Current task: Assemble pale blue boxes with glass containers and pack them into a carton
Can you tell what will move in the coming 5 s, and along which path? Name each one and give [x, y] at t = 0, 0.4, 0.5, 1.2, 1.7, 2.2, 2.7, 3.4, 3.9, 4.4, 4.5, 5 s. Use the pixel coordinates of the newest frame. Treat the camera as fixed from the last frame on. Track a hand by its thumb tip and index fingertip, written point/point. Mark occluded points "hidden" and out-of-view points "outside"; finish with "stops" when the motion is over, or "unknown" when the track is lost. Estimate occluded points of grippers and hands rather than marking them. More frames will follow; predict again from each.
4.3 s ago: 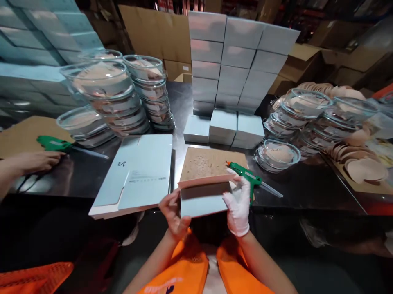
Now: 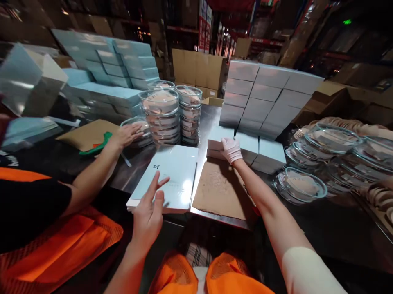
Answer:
pale blue box: [167, 176] [167, 176] [164, 170] [207, 242] [208, 236] [233, 234] [218, 221] [231, 228] [232, 230] [229, 233] [226, 232] [232, 237]
green glue gun: hidden [264, 202] [264, 202] [264, 202] [264, 202] [264, 202] [261, 200] [298, 215] [248, 234] [274, 225] [278, 214] [263, 201]
left hand: [161, 191]/[159, 173] [158, 172]/[144, 171] [156, 173]/[135, 169] [176, 237]/[189, 226] [192, 249]/[195, 221] [217, 260]/[219, 234] [208, 231]/[205, 222] [226, 219]/[223, 210] [228, 224]/[227, 215] [223, 222]/[219, 212] [220, 222]/[216, 212] [223, 227]/[219, 216]
right hand: [221, 148]/[222, 139] [231, 187]/[231, 187] [245, 209]/[242, 201] [239, 258]/[236, 259] [260, 258]/[251, 235] [253, 237]/[246, 223] [261, 217]/[267, 221] [270, 227]/[273, 235] [247, 240]/[247, 241] [265, 230]/[265, 231] [265, 222]/[263, 223] [263, 206]/[263, 208]

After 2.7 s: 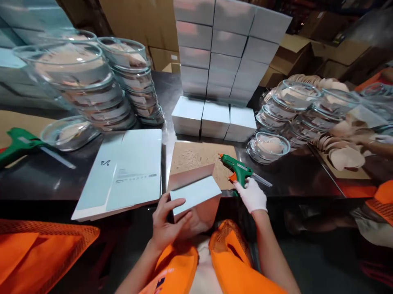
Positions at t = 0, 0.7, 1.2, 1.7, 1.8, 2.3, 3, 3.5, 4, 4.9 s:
pale blue box: [195, 200] [208, 203] [209, 205] [207, 207] [204, 208] [209, 210] [207, 221] [230, 197] [184, 193] [217, 205]
green glue gun: [237, 168] [266, 176] [223, 205] [248, 188] [251, 178] [237, 170] [241, 173] [241, 173] [241, 173] hidden
glass container with lid: [270, 145] [270, 145] [270, 145] [270, 145] [270, 145] [270, 145] [270, 145] [270, 145] [270, 144] [229, 168]
left hand: [185, 212]/[181, 205] [201, 197]/[197, 189] [204, 201]/[202, 192] [199, 200]/[195, 192] [196, 201]/[192, 192] [199, 205]/[195, 196] [197, 205]/[193, 201] [203, 208]/[190, 193] [183, 205]/[176, 197] [191, 208]/[197, 189]
right hand: [238, 183]/[244, 185] [243, 193]/[246, 198] [223, 209]/[223, 211] [240, 195]/[241, 195] [240, 188]/[240, 188] [237, 175]/[238, 176] [224, 206]/[217, 196] [250, 214]/[246, 214] [270, 150]/[271, 145] [256, 191]/[246, 192]

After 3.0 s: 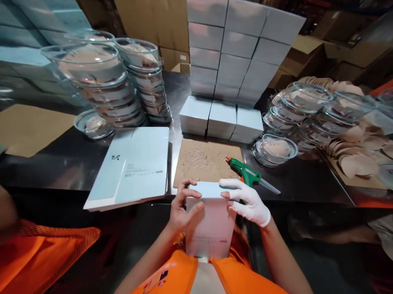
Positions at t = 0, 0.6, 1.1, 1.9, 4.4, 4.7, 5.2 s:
pale blue box: [210, 218] [236, 196] [189, 190] [221, 203] [214, 202] [211, 201] [211, 204]
green glue gun: [245, 172] [245, 172] [245, 172] hidden hidden [243, 193] [244, 173]
glass container with lid: [276, 148] [276, 148] [276, 145] [234, 167] hidden hidden hidden
left hand: [201, 201]/[197, 198] [207, 205]/[195, 190] [187, 201]/[180, 193] [195, 204]/[201, 186] [210, 196]/[208, 190] [208, 196]/[204, 190] [202, 194]/[198, 188]
right hand: [228, 205]/[221, 195] [254, 214]/[250, 214] [276, 151]/[278, 147] [261, 192]/[251, 192] unknown

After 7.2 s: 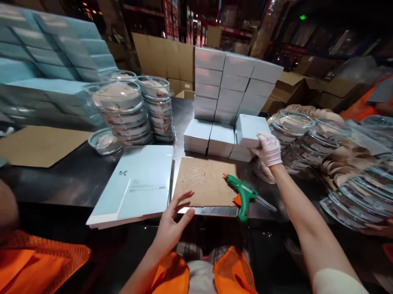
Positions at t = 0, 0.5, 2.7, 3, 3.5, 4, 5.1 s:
pale blue box: [136, 181] [143, 181] [216, 226] [199, 223] [202, 222] [212, 219] [207, 225]
green glue gun: [242, 193] [242, 193] [242, 193] [242, 193] [250, 184] [230, 218] [241, 191]
left hand: [191, 208]/[190, 195] [132, 172]/[114, 172] [205, 245]/[200, 217] [189, 229]/[185, 220] [197, 210]/[193, 202] [209, 211]/[207, 202] [198, 216]/[194, 207]
right hand: [250, 147]/[256, 139] [245, 176]/[243, 177] [234, 217]/[243, 205] [244, 206]/[244, 205] [246, 202]/[254, 200] [222, 229]/[225, 229] [246, 192]/[245, 197]

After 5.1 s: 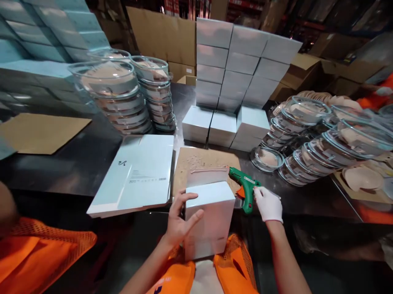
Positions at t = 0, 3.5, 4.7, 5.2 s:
pale blue box: [209, 216] [210, 198] [210, 206] [210, 209]
green glue gun: [245, 184] [244, 176] hidden hidden
left hand: [200, 208]/[195, 198] [193, 211]/[181, 194] [209, 204]/[206, 198] [208, 206]/[202, 200]
right hand: [249, 184]/[248, 189] [229, 192]/[236, 185] unknown

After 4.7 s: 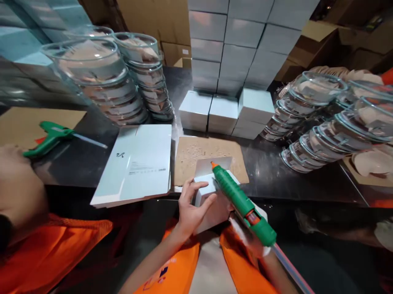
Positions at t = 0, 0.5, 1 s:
left hand: [211, 194]/[208, 188] [210, 195]/[204, 189] [200, 196]/[194, 188]

